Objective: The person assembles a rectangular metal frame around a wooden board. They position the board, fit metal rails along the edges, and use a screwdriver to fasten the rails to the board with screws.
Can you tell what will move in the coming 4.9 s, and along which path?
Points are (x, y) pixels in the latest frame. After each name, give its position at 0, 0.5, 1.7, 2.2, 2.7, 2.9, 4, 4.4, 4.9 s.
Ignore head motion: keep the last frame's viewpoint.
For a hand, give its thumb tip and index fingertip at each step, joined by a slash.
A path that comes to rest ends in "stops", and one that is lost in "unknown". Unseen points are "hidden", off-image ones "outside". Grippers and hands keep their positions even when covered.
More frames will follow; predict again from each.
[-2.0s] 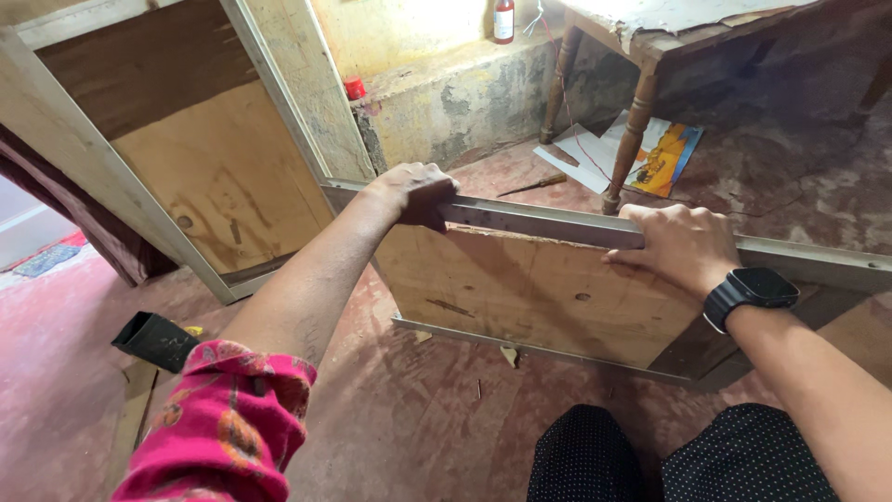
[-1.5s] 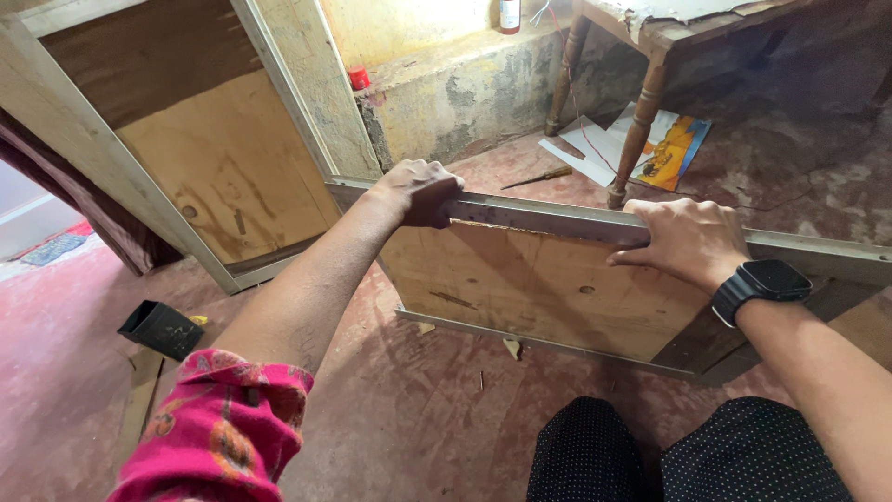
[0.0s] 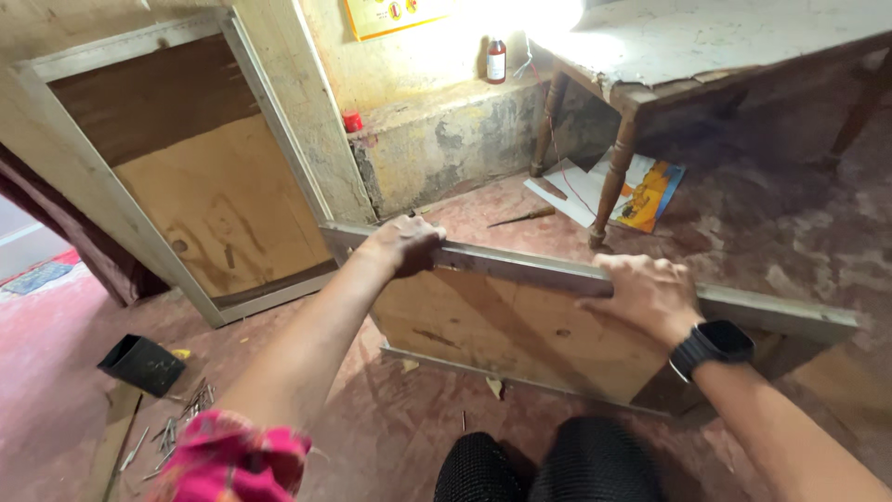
wooden board with metal frame: (557, 323) (534, 319) (516, 318) (510, 317) (506, 317) (506, 318) (525, 319) stops
left hand: (434, 259)/(431, 251) (433, 257)/(435, 243) (371, 260)/(360, 236) (366, 268)/(367, 253) (367, 271)/(368, 259) (366, 271)/(366, 259) (367, 313)/(373, 306) (365, 314)/(364, 312) (365, 312)/(362, 308)
right hand: (576, 310)/(600, 262) (471, 279)/(485, 248) (482, 279)/(504, 256) (483, 282)/(505, 251) (478, 283)/(500, 253) (481, 286)/(505, 255) (475, 282)/(502, 247) (478, 285)/(502, 255) (477, 288)/(499, 256)

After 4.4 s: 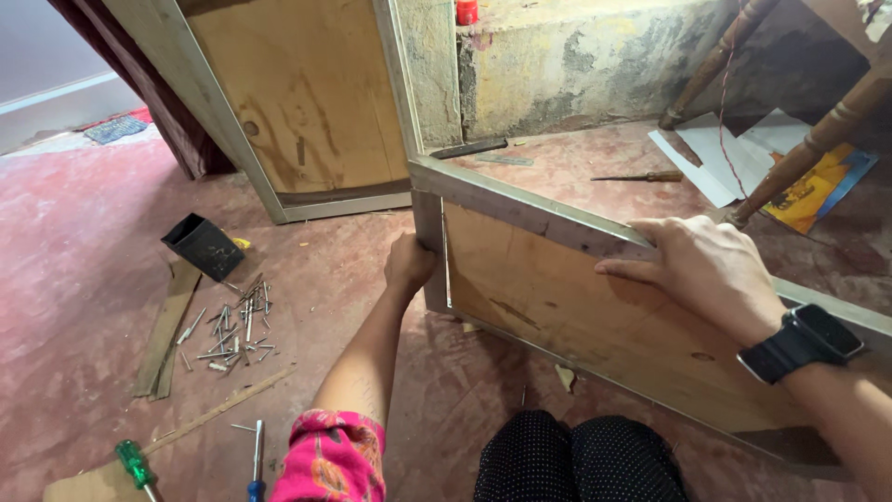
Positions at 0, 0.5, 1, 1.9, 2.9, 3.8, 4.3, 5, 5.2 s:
wooden board with metal frame: (634, 318) (630, 316) (632, 319) (630, 320) (628, 317) (630, 316) (637, 321) (655, 324) (659, 329)
left hand: (428, 251)/(427, 249) (429, 249)/(425, 244) (423, 248)/(428, 238) (428, 249)/(426, 247) (402, 195)/(425, 201) (443, 231)/(438, 210) (444, 234)/(432, 210) (434, 219)/(384, 127) (448, 251)/(458, 162)
right hand: (602, 269)/(638, 233) (600, 274)/(635, 234) (602, 277)/(640, 237) (594, 276)/(630, 246) (596, 278)/(633, 245) (598, 271)/(636, 235) (598, 272)/(634, 235) (587, 265)/(605, 207) (575, 274)/(599, 204)

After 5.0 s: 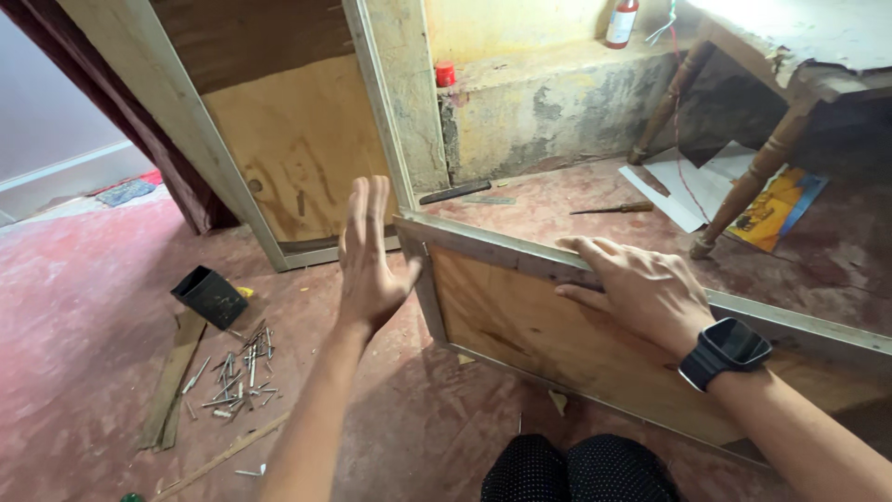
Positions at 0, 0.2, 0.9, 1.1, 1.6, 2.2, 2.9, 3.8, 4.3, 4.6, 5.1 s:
wooden board with metal frame: (627, 342) (631, 346) (628, 354) (617, 357) (608, 356) (606, 358) (635, 361) (652, 364) (655, 367) (634, 361) (652, 361)
left hand: (426, 262)/(378, 187) (440, 289)/(443, 211) (443, 281)/(392, 203) (405, 264)/(382, 228) (430, 276)/(428, 251) (422, 263)/(403, 205) (461, 265)/(457, 240) (569, 243)/(546, 187) (641, 249)/(611, 197) (603, 260)/(602, 237) (604, 254)/(598, 228)
right hand: (561, 292)/(573, 241) (552, 301)/(567, 240) (478, 276)/(481, 229) (474, 275)/(487, 233) (475, 279)/(487, 239) (476, 274)/(494, 250) (628, 342)/(648, 254) (671, 349)/(708, 319) (666, 356)/(688, 322) (678, 298)/(755, 191) (775, 279)/(847, 212)

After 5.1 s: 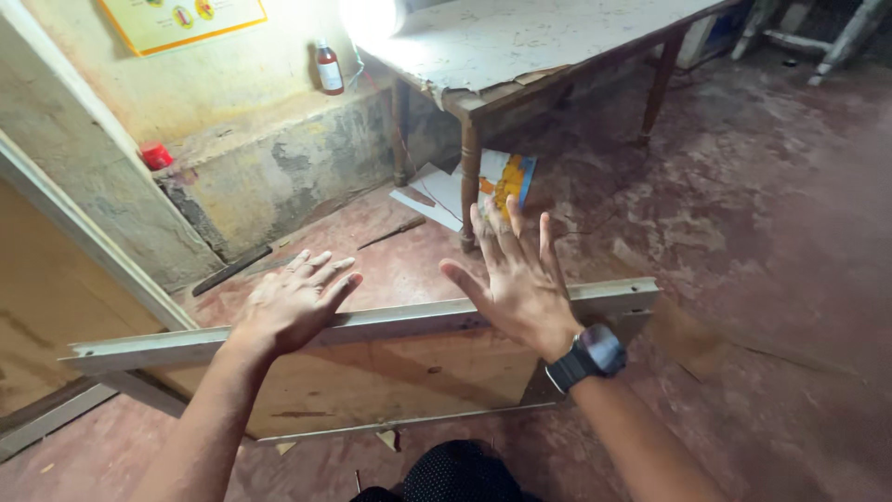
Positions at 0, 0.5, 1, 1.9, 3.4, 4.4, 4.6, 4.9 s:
wooden board with metal frame: (411, 370) (416, 370) (413, 370) (413, 365) (398, 365) (395, 366) (387, 368) (383, 363)
left hand: (350, 289)/(346, 265) (349, 309)/(356, 273) (349, 288)/(344, 260) (359, 287)/(352, 262) (334, 250)/(324, 219) (246, 272)/(223, 247) (242, 267)/(223, 247) (33, 326)/(25, 307)
right hand: (448, 271)/(481, 201) (492, 249)/(526, 205) (565, 177)/(589, 126) (573, 204)/(566, 206) (361, 270)/(374, 235) (259, 372)/(270, 314) (262, 364)/(277, 331) (266, 366)/(287, 331)

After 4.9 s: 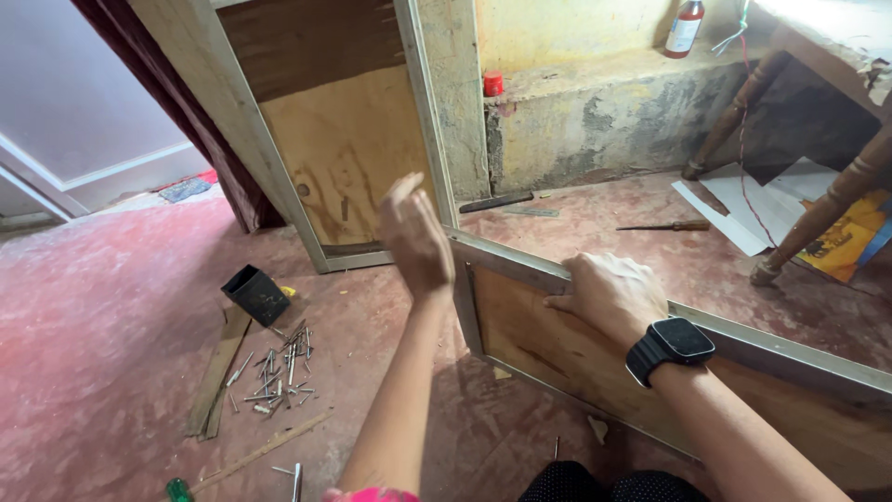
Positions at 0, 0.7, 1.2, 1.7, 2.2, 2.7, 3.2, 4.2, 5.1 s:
wooden board with metal frame: (666, 365) (667, 369) (667, 365) (674, 374) (705, 400) (714, 400) (717, 403) (704, 393) (696, 393)
left hand: (416, 196)/(415, 179) (464, 285)/(451, 241) (426, 235)/(475, 238) (435, 229)/(433, 207) (575, 220)/(565, 209) (609, 222)/(588, 234) (778, 275)/(722, 276) (779, 280)/(726, 281) (793, 279)/(734, 290)
right hand: (548, 307)/(573, 283) (541, 305)/(573, 276) (539, 302)/(570, 278) (543, 304)/(575, 285) (557, 311)/(580, 269) (729, 308)/(749, 329) outside outside outside

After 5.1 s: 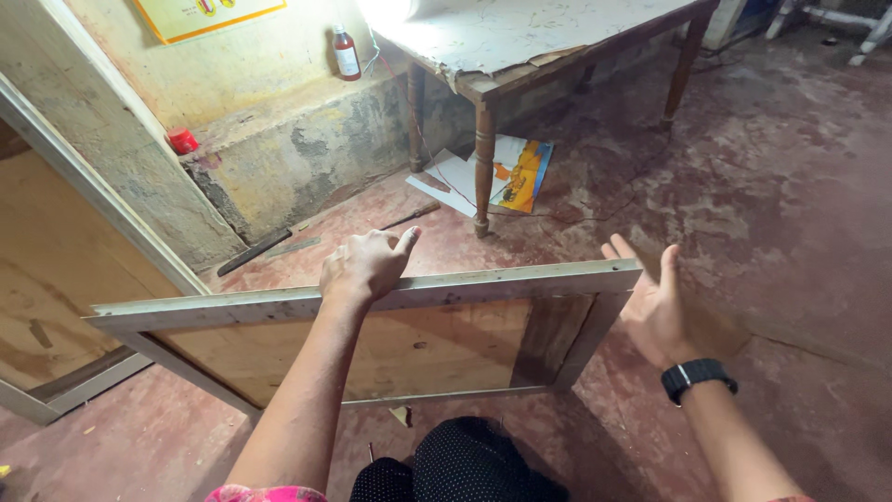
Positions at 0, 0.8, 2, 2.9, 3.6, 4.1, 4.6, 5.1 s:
right hand: (682, 245)/(611, 238) (617, 251)/(586, 234) (418, 311)/(437, 249) (417, 306)/(448, 278) (410, 302)/(451, 278) (408, 304)/(452, 278) (408, 310)/(452, 286) (408, 310)/(455, 287)

